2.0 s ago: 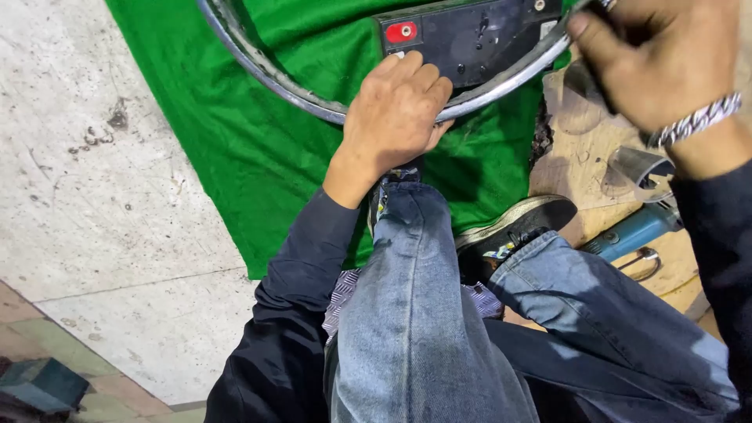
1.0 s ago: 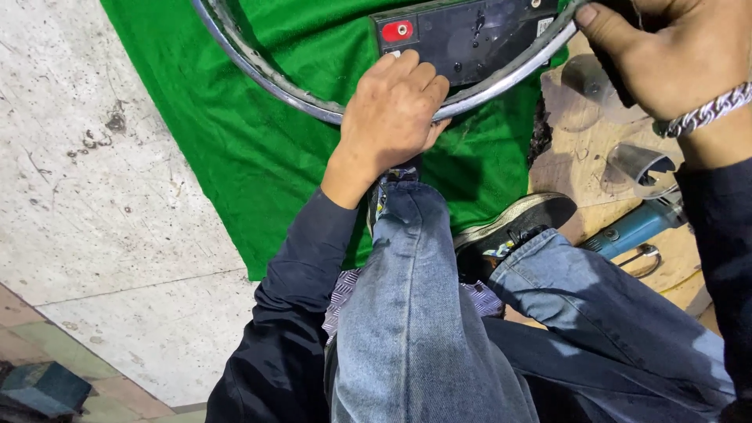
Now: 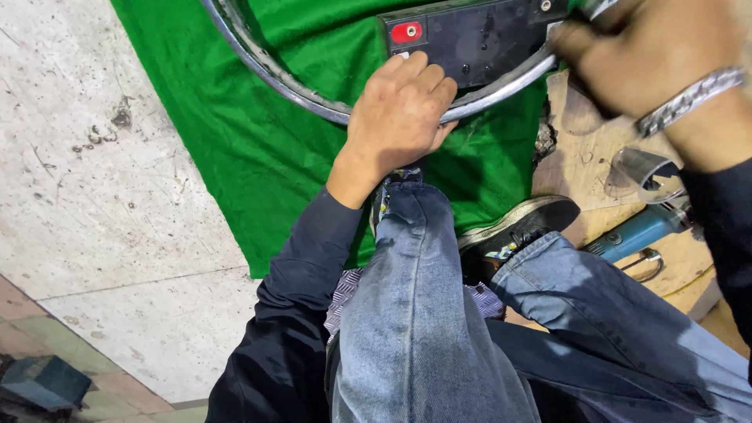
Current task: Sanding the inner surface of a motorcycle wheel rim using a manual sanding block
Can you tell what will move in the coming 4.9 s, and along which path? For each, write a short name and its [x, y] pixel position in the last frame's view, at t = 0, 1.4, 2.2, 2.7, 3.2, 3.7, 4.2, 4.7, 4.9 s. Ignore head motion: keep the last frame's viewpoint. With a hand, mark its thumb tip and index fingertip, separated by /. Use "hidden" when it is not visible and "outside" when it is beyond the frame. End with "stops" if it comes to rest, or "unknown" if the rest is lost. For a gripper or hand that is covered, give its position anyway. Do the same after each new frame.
black sanding block: [593, 71] [620, 67] [612, 69] [621, 58] [630, 47] [562, 95] [583, 68] [570, 90] [569, 92]
left hand: [455, 121]/[433, 102] [455, 122]/[436, 101] [455, 122]/[437, 101] [454, 123]/[436, 100] [455, 118]/[441, 99] [417, 126]/[368, 109] [471, 105]/[449, 92] [465, 114]/[459, 87] [465, 114]/[458, 88]
right hand: [556, 29]/[606, 59] [559, 30]/[605, 77] [561, 32]/[630, 77] unknown

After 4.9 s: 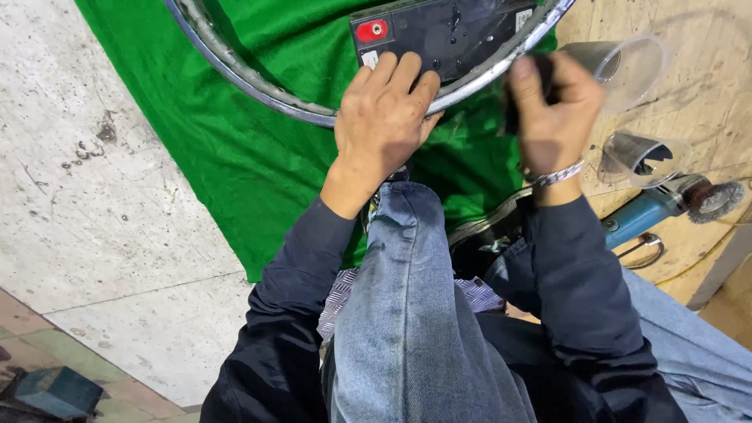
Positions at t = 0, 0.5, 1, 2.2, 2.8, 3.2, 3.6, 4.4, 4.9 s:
black sanding block: [535, 85] [503, 102] [553, 63] [528, 95] [621, 82] [626, 72] [632, 69] [575, 37] [558, 52]
right hand: [508, 63]/[509, 86] [488, 71]/[504, 108] [532, 38]/[524, 73] [500, 62]/[557, 110] [623, 90]/[631, 74] [631, 88]/[640, 75] [636, 76]/[652, 51] [526, 32]/[567, 57] [506, 35]/[547, 69]

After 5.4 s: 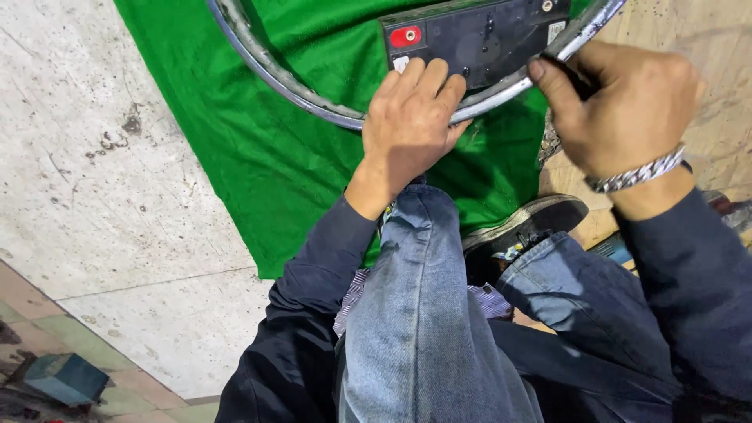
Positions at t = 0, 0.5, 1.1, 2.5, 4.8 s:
black sanding block: [576, 80] [584, 79] [575, 82] [554, 100] hidden
right hand: [538, 51]/[586, 86] [554, 46]/[592, 78] [542, 54]/[585, 86] [527, 65]/[562, 97] unknown

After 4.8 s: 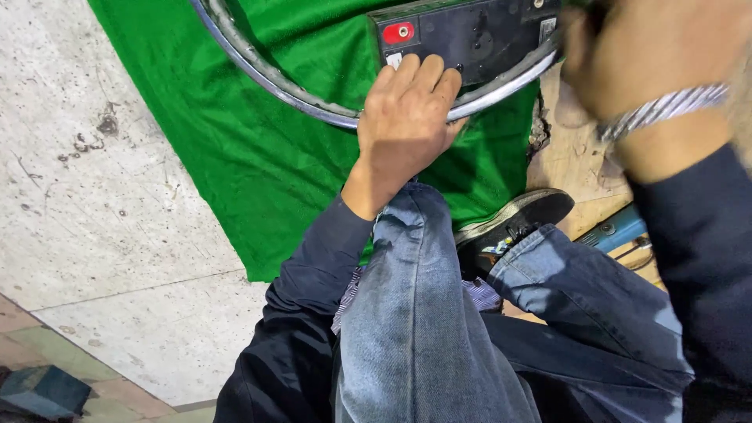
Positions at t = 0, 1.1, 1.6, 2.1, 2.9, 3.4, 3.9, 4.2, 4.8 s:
black sanding block: hidden [582, 41] [666, 8] [656, 10] [527, 113] [614, 47] [568, 88] [573, 87] [601, 70]
left hand: [462, 120]/[444, 90] [463, 120]/[446, 92] [463, 119]/[446, 92] [460, 116]/[446, 97] [469, 118]/[458, 92] [471, 117]/[463, 91] stops

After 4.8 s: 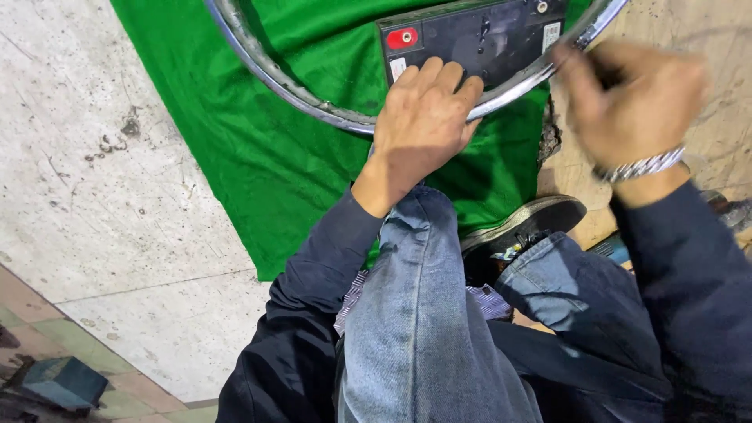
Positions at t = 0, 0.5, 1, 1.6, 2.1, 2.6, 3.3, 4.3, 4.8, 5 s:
black sanding block: [603, 71] [583, 89] [599, 67] [605, 65] [565, 100] [626, 51] [651, 29] [625, 52] [613, 62] [649, 31]
right hand: [555, 40]/[591, 91] [547, 56]/[582, 111] [568, 46]/[582, 102] [582, 50]/[572, 89] [539, 65]/[566, 117] [587, 27]/[584, 76] [597, 9]/[632, 63] unknown

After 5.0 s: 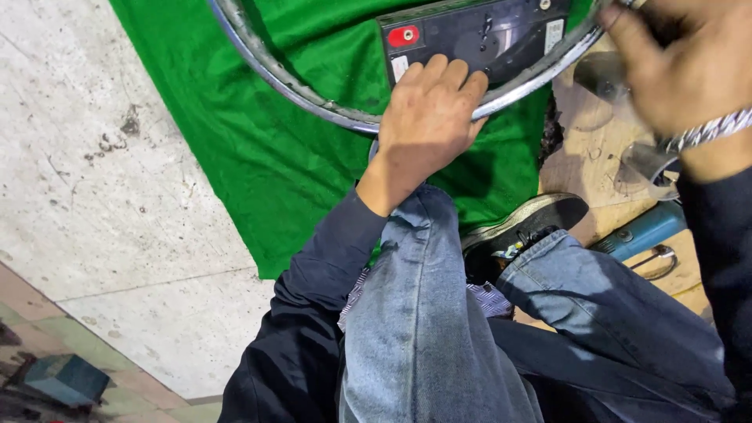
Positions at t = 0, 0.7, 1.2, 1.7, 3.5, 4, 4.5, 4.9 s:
black sanding block: [658, 26] [617, 62] [641, 48] [613, 69] hidden [621, 43] [662, 9] [608, 49]
right hand: [586, 26]/[642, 76] [578, 32]/[608, 70] [584, 24]/[609, 53] [557, 46]/[601, 96] unknown

